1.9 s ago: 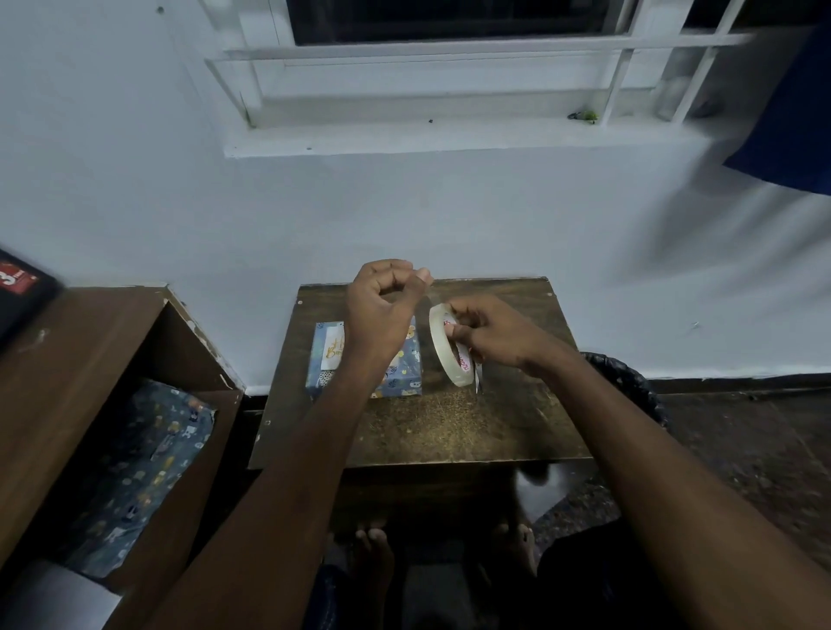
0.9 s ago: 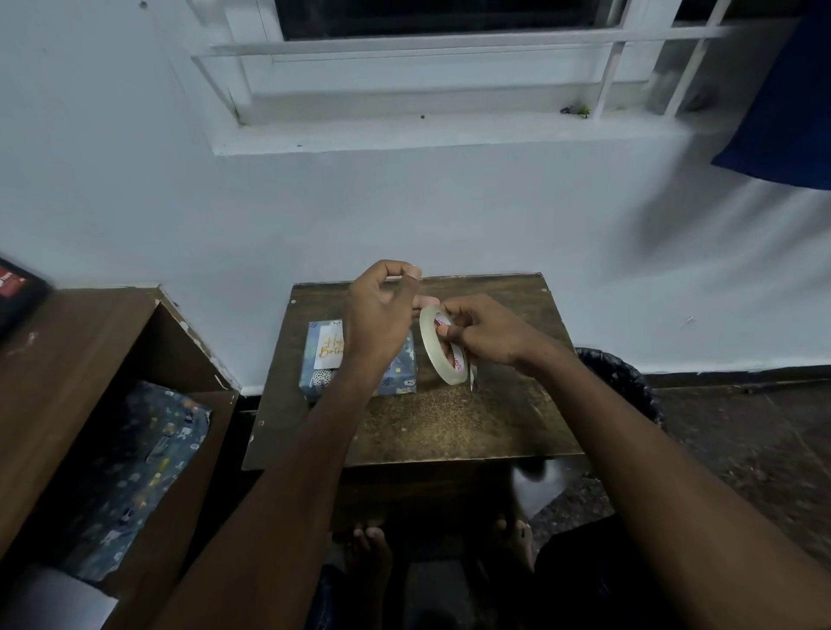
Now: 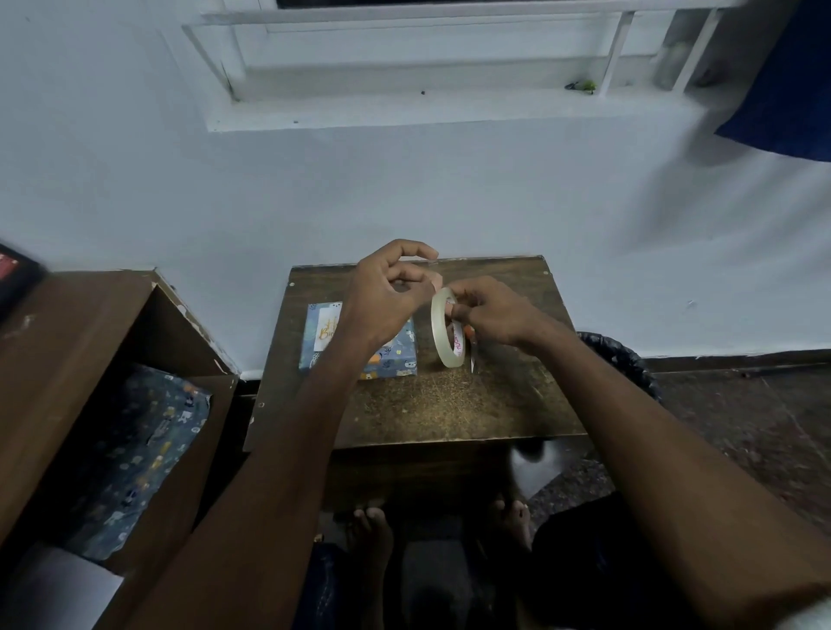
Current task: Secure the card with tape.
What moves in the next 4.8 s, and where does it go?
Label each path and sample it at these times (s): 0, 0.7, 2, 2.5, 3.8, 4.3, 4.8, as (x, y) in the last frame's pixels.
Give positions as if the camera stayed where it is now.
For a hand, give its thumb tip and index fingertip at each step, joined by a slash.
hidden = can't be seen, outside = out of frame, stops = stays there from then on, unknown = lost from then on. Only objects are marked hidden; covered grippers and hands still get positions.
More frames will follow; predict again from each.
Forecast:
roll of clear tape: (448, 327) (432, 330) (428, 326) (430, 326) (425, 333) (436, 328) (437, 313)
orange-handled scissors: (470, 343) (466, 332) (472, 303) (466, 299) (480, 341) stops
left hand: (437, 283)/(434, 258) (416, 286)/(437, 265) (401, 289)/(433, 264) (409, 287)/(440, 264) (439, 291)/(431, 245) (435, 282)/(423, 228) (431, 273)/(388, 232)
right hand: (448, 306)/(444, 321) (484, 323)/(471, 316) (483, 324)/(492, 320) (472, 321)/(481, 316) (487, 321)/(499, 314) (443, 303)/(448, 313) (452, 290)/(445, 288)

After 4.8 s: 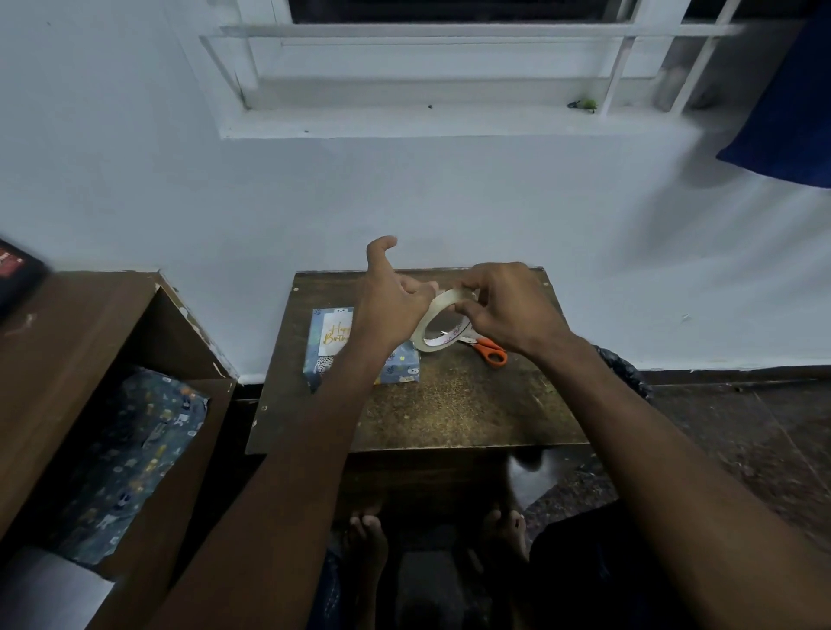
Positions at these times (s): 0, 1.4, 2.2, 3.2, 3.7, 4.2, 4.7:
roll of clear tape: (443, 321) (440, 326) (440, 326) (440, 326) (440, 326) (450, 303) (453, 318)
left hand: (435, 281)/(394, 241) (372, 316)/(386, 294) (388, 290)/(382, 301) (360, 295)/(366, 300) (393, 291)/(415, 284) (426, 304)/(435, 286) (435, 281)/(440, 292)
right hand: (456, 299)/(449, 296) (400, 299)/(403, 310) (403, 311)/(409, 322) (403, 311)/(412, 318) (483, 341)/(475, 331) (467, 302)/(467, 305) (473, 286)/(460, 296)

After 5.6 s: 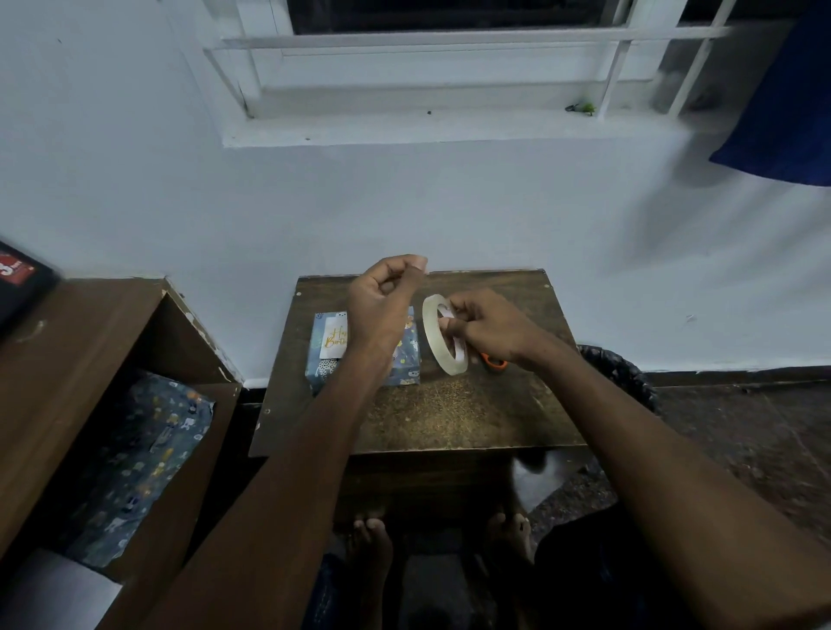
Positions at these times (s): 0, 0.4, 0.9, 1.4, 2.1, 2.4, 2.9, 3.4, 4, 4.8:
roll of clear tape: (445, 334) (456, 330) (427, 325) (429, 330) (430, 328) (430, 328) (432, 330) (431, 330) (430, 332) (446, 322)
orange-handled scissors: (492, 360) (492, 360) (492, 360) (466, 333) (473, 308) (476, 309) (472, 306) (471, 300) (481, 341) (481, 341)
left hand: (418, 267)/(420, 267) (444, 292)/(435, 266) (426, 291)/(427, 268) (419, 299)/(430, 276) (413, 308)/(437, 272) (414, 306)/(436, 270) (417, 307)/(443, 271) (418, 305)/(441, 267) (436, 299)/(433, 257) (443, 285)/(395, 238)
right hand: (444, 320)/(448, 337) (456, 312)/(459, 331) (500, 347)/(491, 342) (496, 333)/(488, 326) (490, 323)/(476, 307) (489, 326)/(479, 310) (479, 322)/(472, 297) (486, 313)/(470, 293) (489, 322)/(475, 310) (456, 308)/(456, 300)

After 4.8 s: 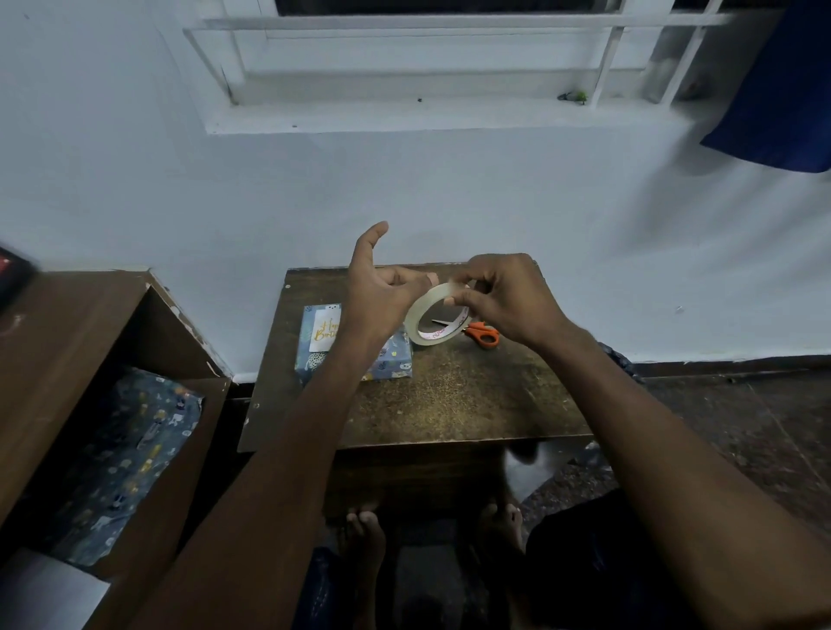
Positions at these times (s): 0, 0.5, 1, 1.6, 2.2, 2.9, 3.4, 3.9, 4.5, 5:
roll of clear tape: (438, 314) (439, 309) (423, 326) stops
left hand: (435, 276)/(386, 228) (345, 309)/(358, 276) (289, 336)/(322, 320) (276, 343)/(308, 341) (307, 329)/(303, 339) (302, 349)/(288, 365) (310, 341)/(295, 355) (313, 339)/(299, 351) (320, 342)/(292, 323) (391, 307)/(406, 308)
right hand: (448, 299)/(448, 291) (451, 323)/(460, 314) (353, 332)/(337, 329) (322, 329)/(320, 336) (327, 322)/(327, 330) (324, 355)/(317, 361) (322, 357)/(318, 362) (321, 347)/(322, 364) (326, 356)/(329, 365) (417, 307)/(424, 321)

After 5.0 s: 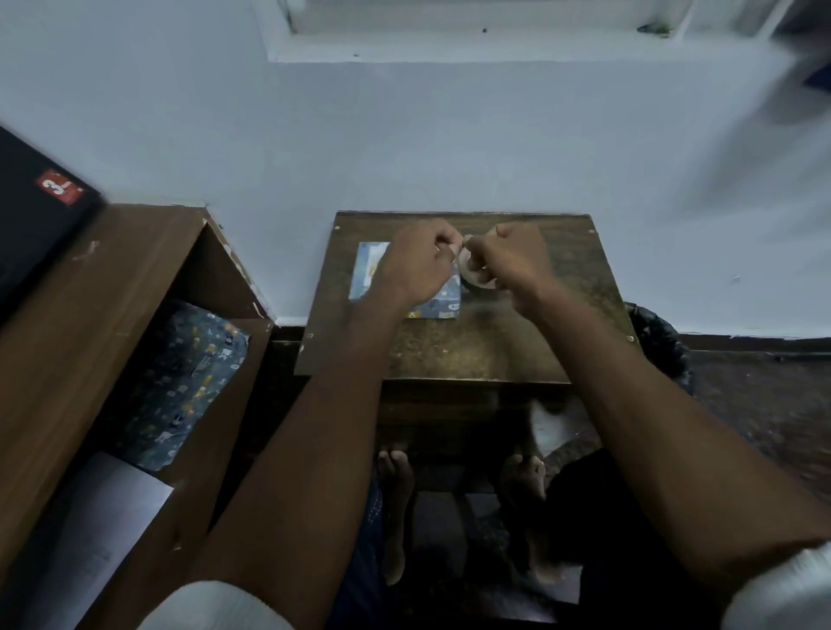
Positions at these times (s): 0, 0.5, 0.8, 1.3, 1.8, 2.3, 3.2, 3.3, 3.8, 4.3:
roll of clear tape: (473, 264) (491, 256) (509, 262) (503, 268) (495, 274) (485, 275) (480, 265) (483, 262) (480, 272) (477, 273)
left hand: (442, 248)/(457, 250) (463, 243)/(481, 237) (474, 233)/(490, 233) (487, 228)/(488, 229) (475, 207)/(476, 206) (473, 198)/(468, 203) (478, 224)/(477, 200) (477, 222)/(480, 196) (466, 236)/(492, 214) (461, 235)/(489, 214)
right hand: (470, 248)/(477, 262) (499, 276)/(495, 264) (529, 240)/(530, 258) (521, 238)/(510, 253) (501, 251)/(492, 264) (492, 272)/(473, 266) (530, 272)/(532, 278) (498, 292)/(525, 292) (526, 276)/(538, 268) (540, 284)/(528, 280)

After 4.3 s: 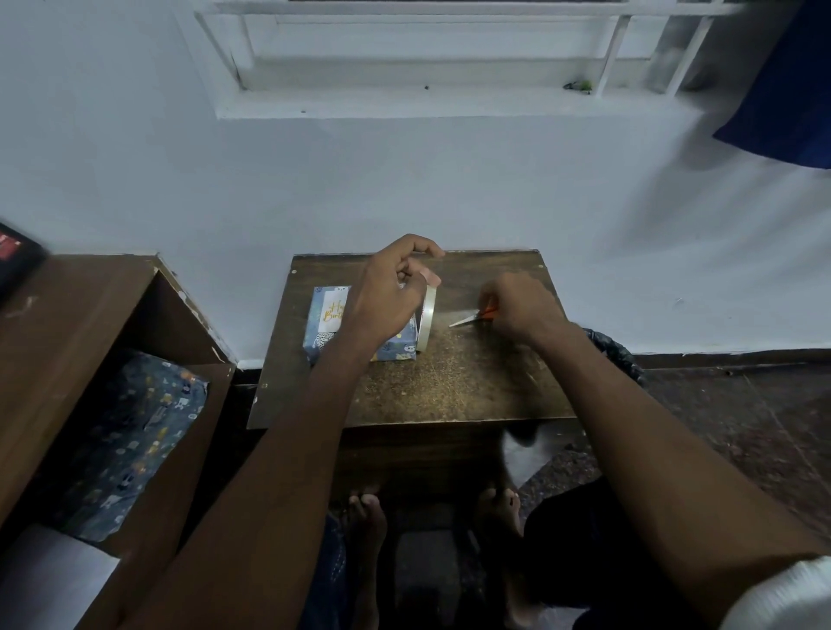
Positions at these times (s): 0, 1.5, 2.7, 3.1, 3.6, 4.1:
roll of clear tape: (426, 318) (425, 314) (425, 315) (427, 324) (441, 312) (448, 285)
orange-handled scissors: (478, 314) (478, 284) (472, 284) (471, 321) stops
left hand: (411, 279)/(436, 258) (396, 285)/(434, 256) (416, 283)/(427, 235) (442, 288)/(437, 241) (445, 274)/(414, 219) (420, 267)/(373, 237)
right hand: (494, 321)/(482, 318) (489, 308)/(480, 294) (478, 305)/(471, 288) (467, 311)/(454, 274) (453, 286)/(454, 294) (464, 276)/(457, 270)

